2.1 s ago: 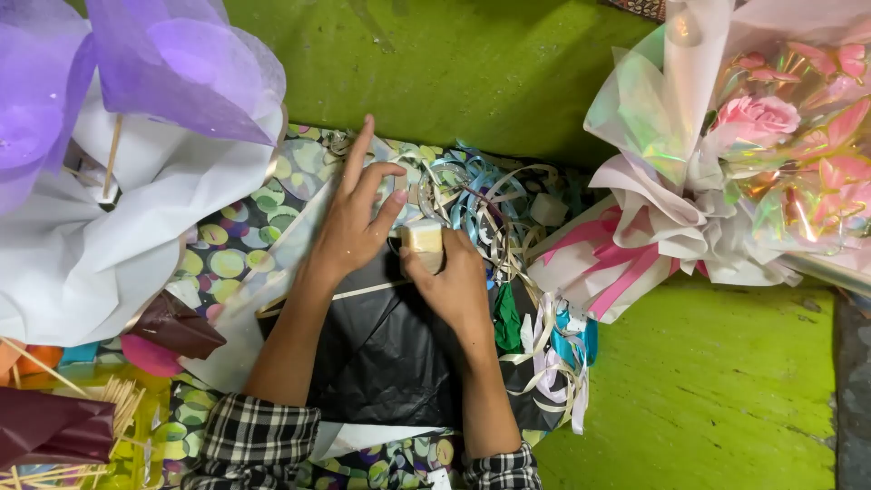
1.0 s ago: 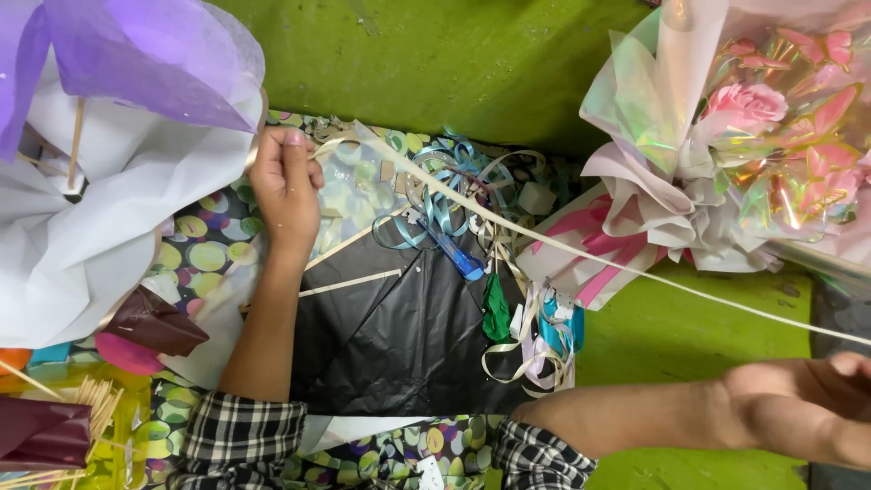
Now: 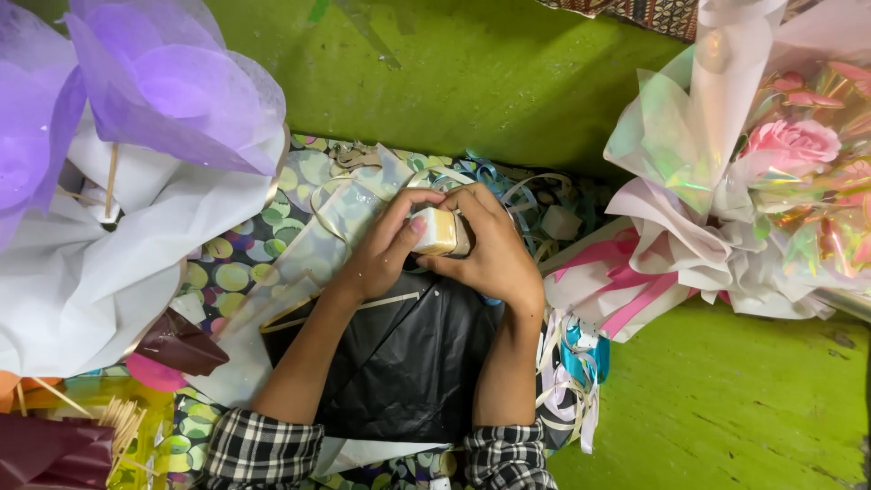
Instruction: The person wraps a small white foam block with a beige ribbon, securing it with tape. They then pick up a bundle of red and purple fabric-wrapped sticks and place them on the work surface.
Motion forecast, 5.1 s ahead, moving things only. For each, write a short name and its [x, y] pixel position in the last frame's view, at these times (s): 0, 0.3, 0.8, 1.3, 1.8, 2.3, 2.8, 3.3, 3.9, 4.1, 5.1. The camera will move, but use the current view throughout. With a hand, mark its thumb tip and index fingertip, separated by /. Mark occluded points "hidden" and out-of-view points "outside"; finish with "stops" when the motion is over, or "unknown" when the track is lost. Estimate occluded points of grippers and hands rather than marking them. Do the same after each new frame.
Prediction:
white foam block with beige wrapping: [440, 231] [442, 233] [442, 246] [454, 269] [464, 223] [449, 184] [435, 180] [405, 193] [421, 184] [412, 183] [401, 177]
beige ribbon: [427, 229] [436, 227] [421, 220] [431, 228] [426, 212] [418, 205] [408, 200] [391, 192] [394, 192] [388, 195] [380, 192]
left hand: [421, 220]/[445, 199] [418, 217]/[441, 202] [409, 210]/[424, 210] [414, 216]/[417, 215] [416, 211]/[414, 214] [411, 206]/[414, 205] [401, 204]/[407, 209] [394, 191]/[397, 200] [389, 195]/[398, 204] [394, 202]/[403, 199] [378, 201]/[393, 203]
right hand: [420, 259]/[443, 212] [423, 261]/[435, 208] [424, 284]/[432, 217] [445, 306]/[437, 239] [482, 247]/[453, 192] [464, 189]/[450, 161] [417, 205]/[444, 154] [389, 212]/[407, 175] [394, 210]/[432, 153] [399, 196]/[426, 158] [402, 188]/[416, 164]

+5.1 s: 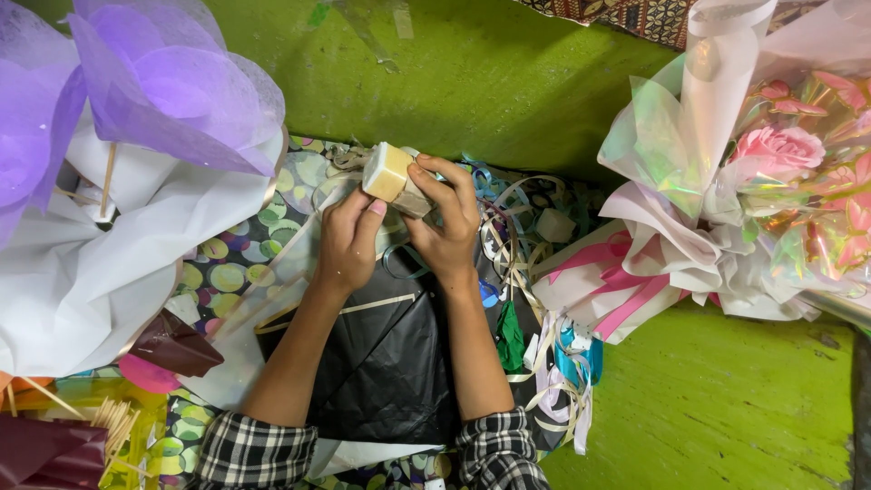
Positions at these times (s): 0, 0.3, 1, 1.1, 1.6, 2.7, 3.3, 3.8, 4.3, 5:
white foam block with beige wrapping: [397, 180] [384, 186] [423, 178] [426, 175] [423, 179] [396, 177] [396, 191] [400, 185] [373, 187] [420, 183]
beige ribbon: [377, 195] [375, 194] [383, 184] [385, 185] [374, 193] [362, 192] [360, 202] [364, 195] [356, 187] [383, 192]
left hand: [374, 204]/[389, 205] [384, 205]/[379, 208] [367, 193]/[381, 186] [369, 193]/[381, 192] [377, 199]/[377, 195] [364, 188]/[376, 195] [369, 195]/[377, 195] [365, 196]/[374, 201] [361, 186]/[366, 186] [374, 190]/[383, 196]
right hand: [398, 191]/[413, 167] [378, 225]/[404, 177] [459, 169]/[416, 172] [462, 167]/[407, 175] [456, 172]/[407, 175] [398, 197]/[412, 154] [382, 220]/[417, 174] [379, 206]/[420, 170] [355, 229]/[393, 159] [422, 193]/[407, 177]

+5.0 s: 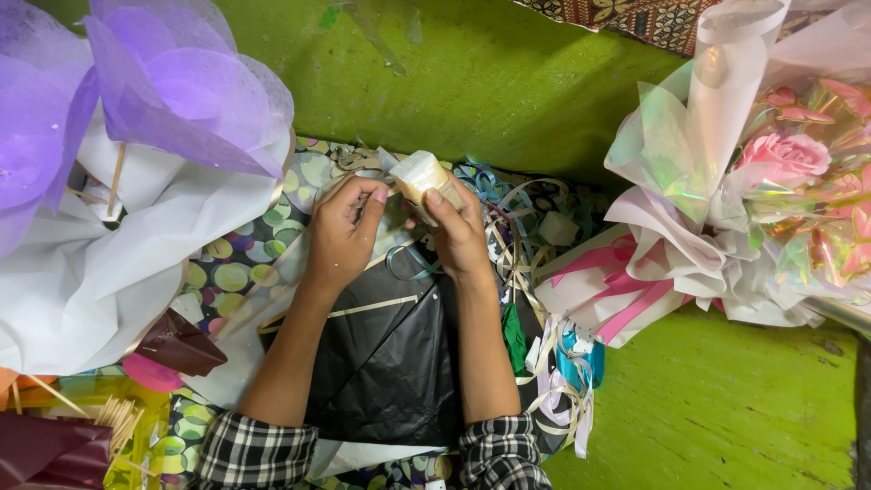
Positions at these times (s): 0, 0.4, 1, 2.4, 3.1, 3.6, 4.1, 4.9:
white foam block with beige wrapping: [426, 184] [421, 186] [412, 184] [392, 186] [428, 189] [415, 185] [423, 192] [422, 191]
beige ribbon: [389, 192] [380, 200] [379, 200] [355, 197] [378, 202] stops
right hand: [428, 193]/[413, 178] [422, 198]/[414, 177] [397, 204]/[418, 158] [396, 214]/[396, 156] [435, 195]/[433, 168] [396, 207]/[435, 169] [395, 216]/[449, 180] [394, 217]/[418, 166]

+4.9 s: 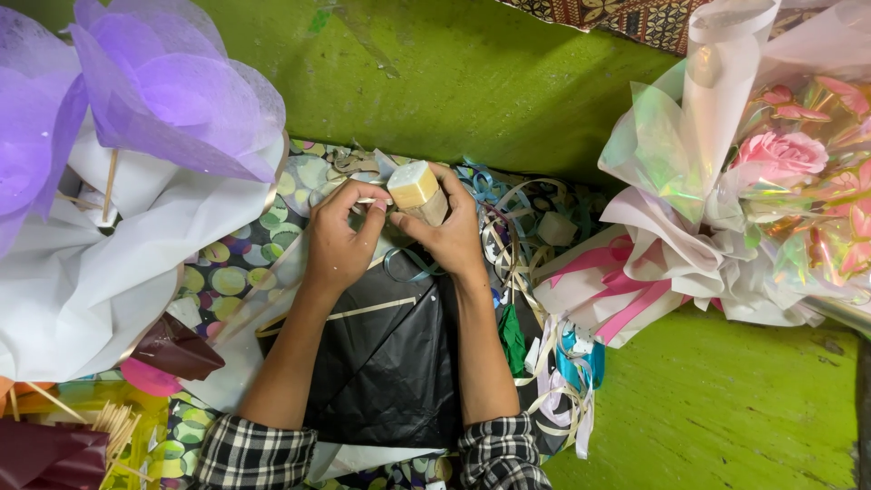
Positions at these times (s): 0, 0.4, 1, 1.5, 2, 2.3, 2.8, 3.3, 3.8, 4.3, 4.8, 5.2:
white foam block with beige wrapping: [418, 192] [416, 196] [406, 197] [424, 190] [439, 187] [435, 200] [433, 203] [426, 197] [422, 192] [415, 196] [427, 192] [418, 187]
beige ribbon: [376, 201] [373, 200] [368, 197] [387, 201] [402, 210] [404, 214] [400, 211] [376, 214] [375, 205] [374, 201] [389, 201] [383, 194]
left hand: [380, 202]/[389, 197] [377, 202]/[388, 196] [368, 198]/[379, 193] [375, 204]/[386, 204] [394, 216]/[400, 213] [385, 201]/[392, 210] [400, 221]/[396, 204] [394, 210]/[396, 203] [391, 203]/[394, 201] [382, 198]/[388, 195] [383, 198]/[389, 199] [377, 193]/[385, 195]
right hand: [391, 219]/[414, 167] [385, 217]/[426, 174] [393, 229]/[405, 175] [398, 215]/[414, 179] [417, 210]/[432, 170] [412, 229]/[427, 177] [405, 232]/[423, 180] [411, 220]/[434, 176] [397, 219]/[436, 171] [383, 218]/[410, 165] [387, 223]/[430, 169] [389, 215]/[414, 162]

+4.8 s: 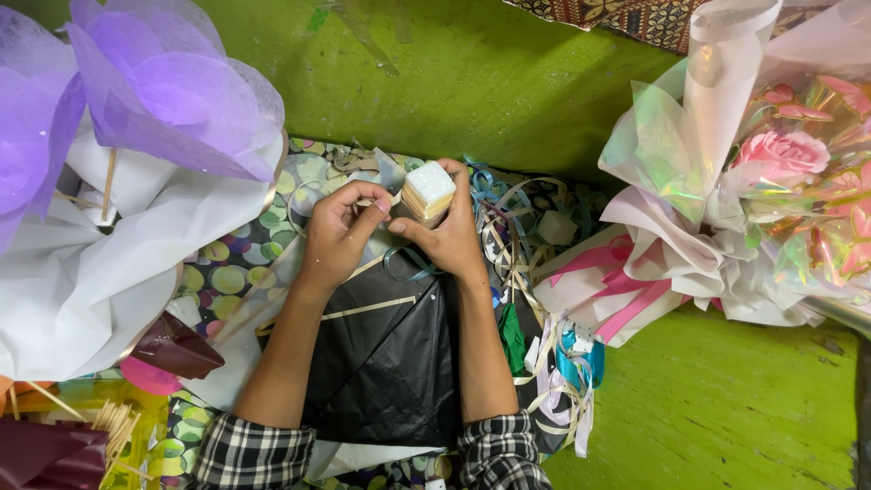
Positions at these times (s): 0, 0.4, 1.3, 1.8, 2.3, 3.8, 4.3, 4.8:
white foam block with beige wrapping: [427, 192] [418, 187] [422, 194] [412, 198] [409, 197] [413, 187] [415, 185] [417, 198]
beige ribbon: [389, 201] [383, 194] [386, 201] [377, 202] [368, 203] [378, 196] stops
right hand: [388, 224]/[430, 169] [390, 216]/[414, 162] [398, 220]/[416, 173] [386, 235]/[403, 182] [400, 230]/[416, 173] [400, 213]/[442, 180] [394, 209]/[434, 177] [379, 222]/[407, 174]

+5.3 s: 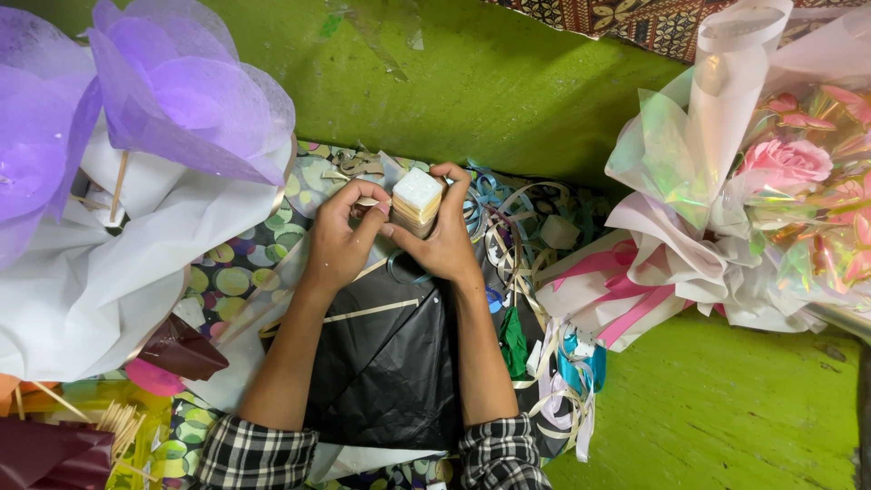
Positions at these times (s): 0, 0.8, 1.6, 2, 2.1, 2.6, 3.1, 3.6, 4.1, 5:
white foam block with beige wrapping: [416, 200] [423, 200] [422, 198] [425, 195] [426, 194] [424, 190] [411, 194] [409, 185] [418, 192] [402, 187]
left hand: [381, 206]/[388, 202] [382, 207]/[388, 203] [376, 197]/[380, 189] [379, 200]/[387, 197] [381, 199]/[389, 197] [389, 200]/[393, 203] [375, 190]/[380, 191] [380, 192]/[384, 195] [384, 199]/[390, 203] [377, 193]/[375, 202]
right hand: [384, 228]/[433, 174] [387, 224]/[409, 190] [382, 225]/[410, 198] [382, 221]/[409, 192] [383, 223]/[410, 193] [426, 204]/[417, 179] [405, 218]/[410, 173] [392, 211]/[411, 175] [384, 218]/[420, 176] [390, 211]/[406, 168]

